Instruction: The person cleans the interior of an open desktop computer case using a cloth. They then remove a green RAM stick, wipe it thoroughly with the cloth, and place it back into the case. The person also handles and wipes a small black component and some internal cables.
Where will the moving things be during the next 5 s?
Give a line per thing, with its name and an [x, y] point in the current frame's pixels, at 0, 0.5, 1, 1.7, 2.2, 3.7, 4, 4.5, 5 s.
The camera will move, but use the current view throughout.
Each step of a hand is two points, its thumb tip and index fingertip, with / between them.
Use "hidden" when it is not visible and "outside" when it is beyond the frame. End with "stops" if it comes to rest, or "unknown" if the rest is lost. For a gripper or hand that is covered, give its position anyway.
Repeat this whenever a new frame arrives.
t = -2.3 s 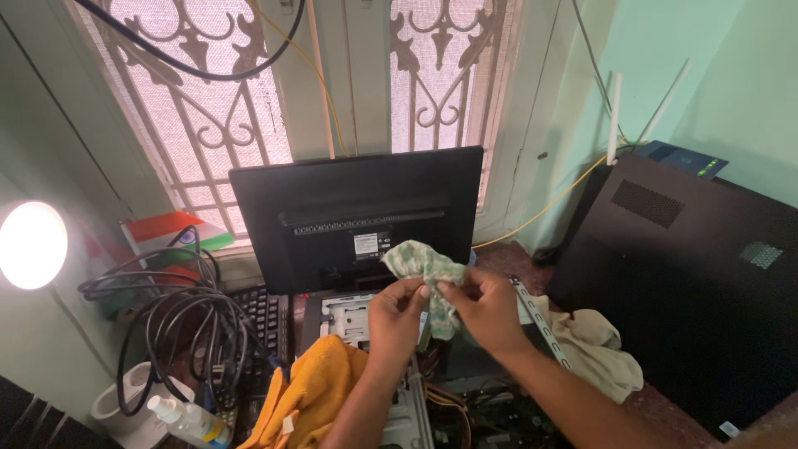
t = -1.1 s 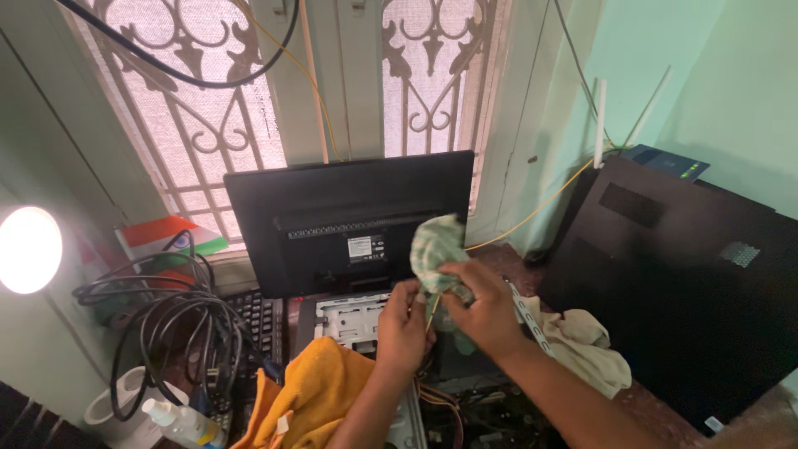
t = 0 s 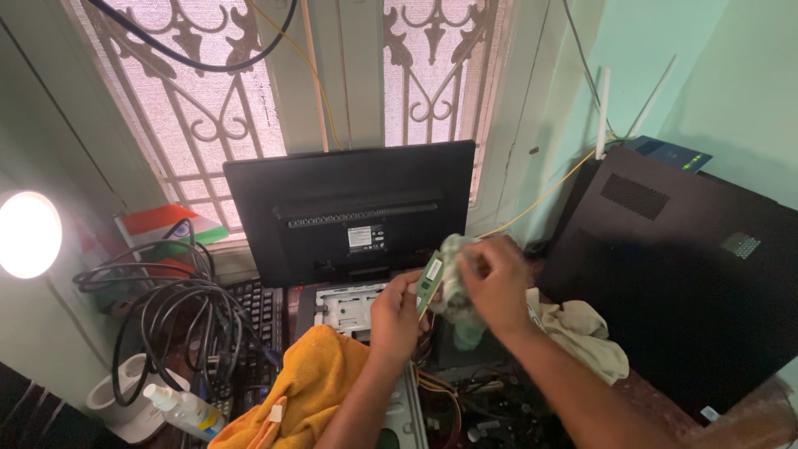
green RAM stick: [428, 286] [429, 284] [432, 282] [425, 287] [417, 287] [409, 286] [407, 285] [421, 291] [436, 296]
green and white patterned cloth: [458, 284] [454, 285] [461, 301] [478, 294] [411, 288] [450, 297] [452, 300] [448, 300] [455, 314]
left hand: [413, 283]/[430, 277] [413, 283]/[427, 274] [416, 284]/[431, 273] [417, 295]/[431, 261] [410, 305]/[425, 264] [391, 271]/[422, 258] [400, 275]/[411, 258] [428, 290]/[415, 257] [443, 303]/[429, 261]
right hand: [459, 258]/[467, 249] [465, 248]/[471, 244] [471, 251]/[476, 254] [496, 246]/[510, 225] [419, 312]/[415, 294] [465, 261]/[462, 245] [472, 256]/[469, 246] [452, 272]/[443, 267] [454, 272]/[446, 275]

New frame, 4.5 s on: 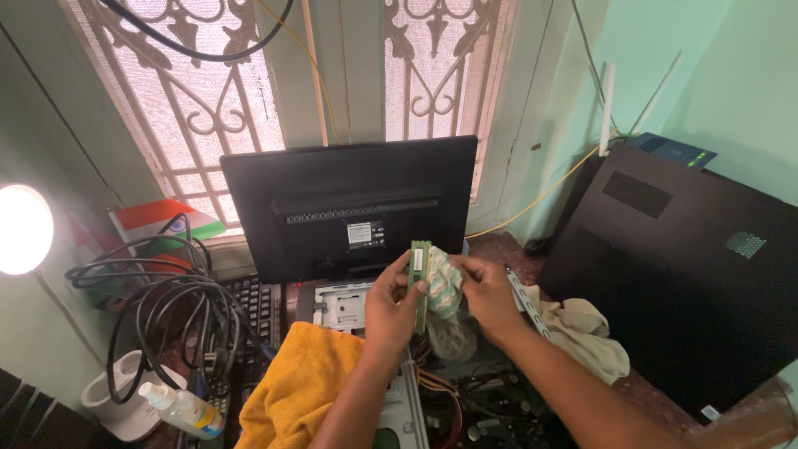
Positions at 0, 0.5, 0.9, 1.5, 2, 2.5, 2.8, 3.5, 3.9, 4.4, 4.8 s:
green RAM stick: [419, 286] [435, 291] [432, 289] [439, 313] [419, 275] [432, 281] [419, 268] [408, 256] [397, 251] [369, 253] [385, 262]
green and white patterned cloth: [446, 294] [453, 308] [451, 306] [449, 300] [443, 312] [452, 312] [445, 307] [437, 309] [431, 313] [443, 300] [436, 302]
left hand: [426, 285]/[413, 251] [441, 298]/[427, 255] [437, 296]/[425, 263] [439, 300]/[429, 265] [425, 287]/[419, 279] [431, 289]/[429, 285] [423, 283]/[421, 277] [414, 277]/[412, 271] [407, 272]/[403, 270] [380, 262]/[373, 267] [400, 268]/[395, 269]
right hand: [451, 266]/[441, 261] [453, 266]/[444, 269] [442, 272]/[434, 268] [447, 270]/[442, 273] [434, 280]/[427, 273] [447, 264]/[443, 272] [440, 284]/[433, 280] [430, 284]/[428, 287] [428, 290]/[422, 286] [462, 270]/[454, 256] [447, 270]/[428, 266]

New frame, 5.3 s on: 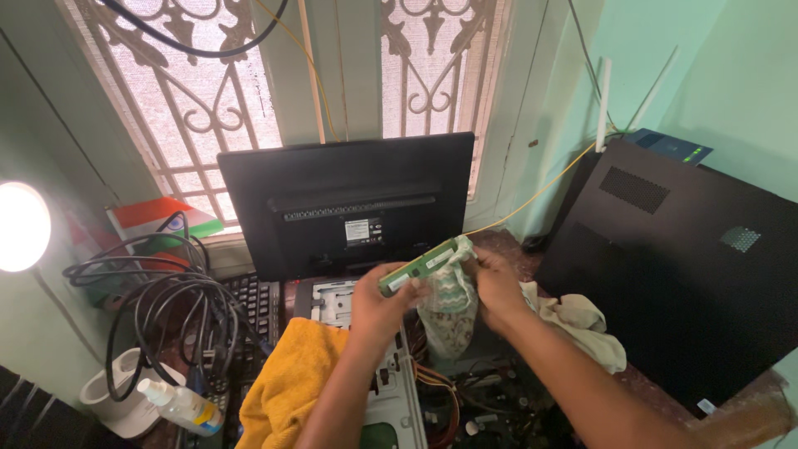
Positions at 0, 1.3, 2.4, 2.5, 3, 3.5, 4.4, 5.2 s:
green RAM stick: [419, 266] [411, 260] [415, 270] [409, 260] [408, 276] [401, 255] [409, 278] [409, 278]
green and white patterned cloth: [449, 301] [448, 317] [434, 333] stops
yellow cloth: [292, 382] [292, 382] [292, 382] [292, 382] [292, 382] [279, 335] [490, 298] [485, 305]
left hand: [414, 281]/[414, 268] [393, 270]/[405, 254] [398, 269]/[381, 251] [404, 270]/[405, 260] [398, 270]/[398, 263] [400, 270]/[404, 268] [400, 274]/[409, 259] [400, 274]/[409, 259]
right hand: [461, 256]/[450, 253] [441, 271]/[432, 245] [444, 268]/[441, 262] [439, 267]/[442, 264] [271, 399]/[297, 364] [301, 260]/[297, 262] [428, 256]/[436, 248] [439, 258]/[435, 240]

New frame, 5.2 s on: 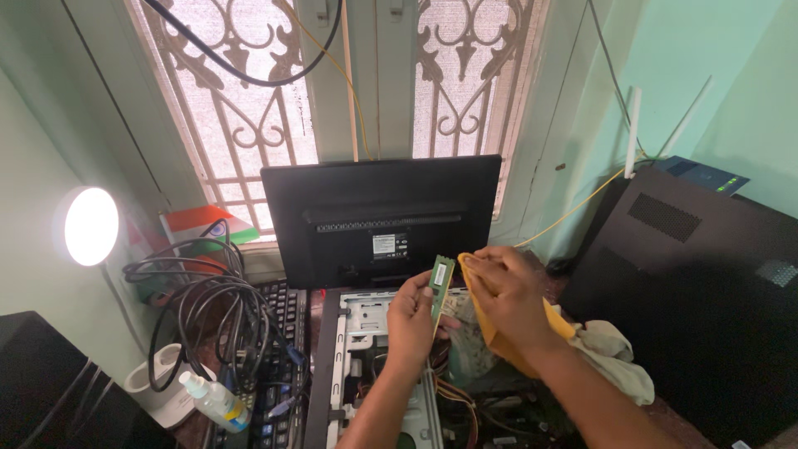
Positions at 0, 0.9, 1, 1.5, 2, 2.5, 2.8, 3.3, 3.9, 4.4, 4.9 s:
green RAM stick: [438, 292] [436, 291] [437, 290] [444, 290] [447, 293] [438, 290] [433, 291] [426, 292] [413, 290] [407, 288] [400, 288]
yellow cloth: [511, 324] [517, 326] [516, 325] [518, 318] [521, 326] [533, 319] [531, 317] [520, 315] [521, 317] [514, 313] [507, 313]
left hand: [429, 287]/[438, 274] [427, 287]/[437, 274] [427, 288]/[437, 275] [433, 291]/[441, 278] [436, 292]/[447, 279] [429, 288]/[436, 274] [427, 286]/[434, 271] [418, 284]/[426, 269] [403, 280]/[410, 262] [397, 280]/[400, 258] [394, 282]/[395, 260]
right hand: [469, 273]/[465, 256] [469, 293]/[452, 263] [474, 288]/[459, 255] [482, 282]/[465, 249] [477, 285]/[460, 251] [466, 289]/[463, 248] [454, 306]/[441, 267] [443, 312]/[427, 276] [447, 320]/[422, 289] [443, 333]/[415, 303] [437, 338]/[412, 328]

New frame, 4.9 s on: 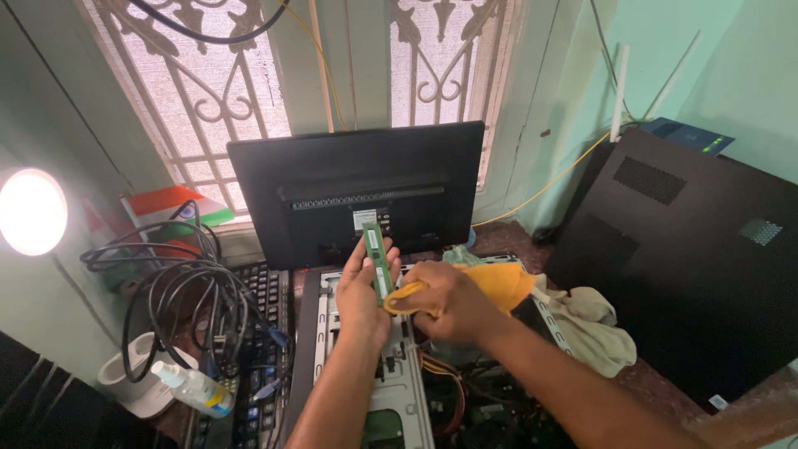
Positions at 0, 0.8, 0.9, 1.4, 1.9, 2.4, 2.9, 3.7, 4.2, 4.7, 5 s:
green RAM stick: [378, 263] [379, 260] [389, 261] [393, 259] [381, 259] [386, 260] [412, 270] [420, 272] [412, 266] [409, 266] [405, 261]
yellow cloth: [489, 284] [490, 288] [497, 294] [502, 296] [496, 297] [495, 294] [499, 308] [486, 313] [483, 311] [484, 313] [493, 315]
left hand: [370, 257]/[371, 235] [372, 258]/[376, 233] [380, 258]/[385, 233] [381, 258]/[388, 233] [372, 255]/[379, 231] [375, 256]/[382, 232] [405, 262]/[415, 236] [413, 282]/[409, 237] [405, 278]/[402, 238] [406, 276]/[406, 233] [403, 270]/[400, 228]
right hand: [416, 313]/[389, 305] [412, 313]/[383, 292] [417, 299]/[389, 266] [421, 301]/[393, 268] [410, 316]/[382, 294] [413, 319]/[389, 309] [430, 279]/[414, 267] [448, 268]/[416, 259] [452, 267]/[425, 248] [443, 275]/[413, 249] [429, 294]/[411, 274]

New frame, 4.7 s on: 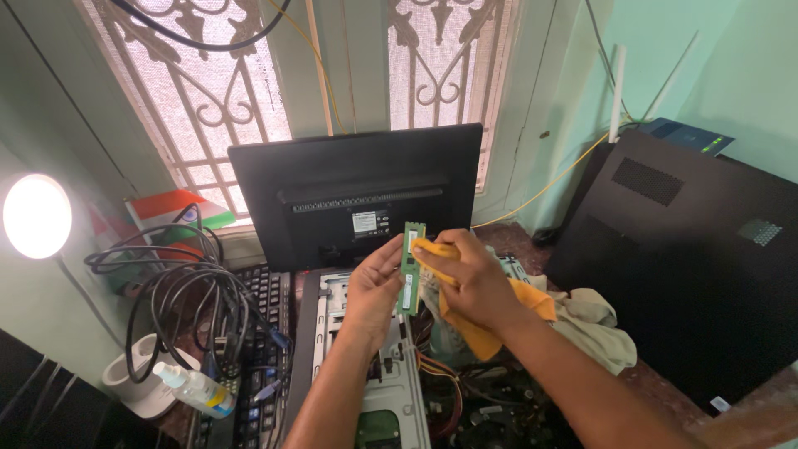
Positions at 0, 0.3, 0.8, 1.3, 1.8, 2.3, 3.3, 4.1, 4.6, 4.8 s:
green RAM stick: [410, 268] [406, 263] [408, 265] [409, 271] [416, 286] [400, 261] [397, 279] [405, 254] [424, 258] [416, 253]
yellow cloth: [484, 314] [493, 317] [474, 314] [471, 314] [477, 311] [477, 307] [494, 305] [435, 351] [460, 323] [454, 341]
left hand: [406, 278]/[407, 235] [403, 272]/[400, 230] [404, 276]/[408, 233] [403, 278]/[404, 241] [409, 285]/[414, 250] [396, 276]/[398, 240] [387, 264]/[410, 237] [356, 245]/[408, 238] [422, 286]/[427, 241] [416, 284]/[417, 240]
right hand: [443, 277]/[414, 251] [429, 295]/[412, 276] [438, 275]/[425, 237] [435, 276]/[420, 238] [448, 263]/[426, 245] [462, 259]/[445, 223] [411, 298]/[393, 271] [402, 306]/[376, 293] [448, 266]/[425, 244] [421, 284]/[398, 276]

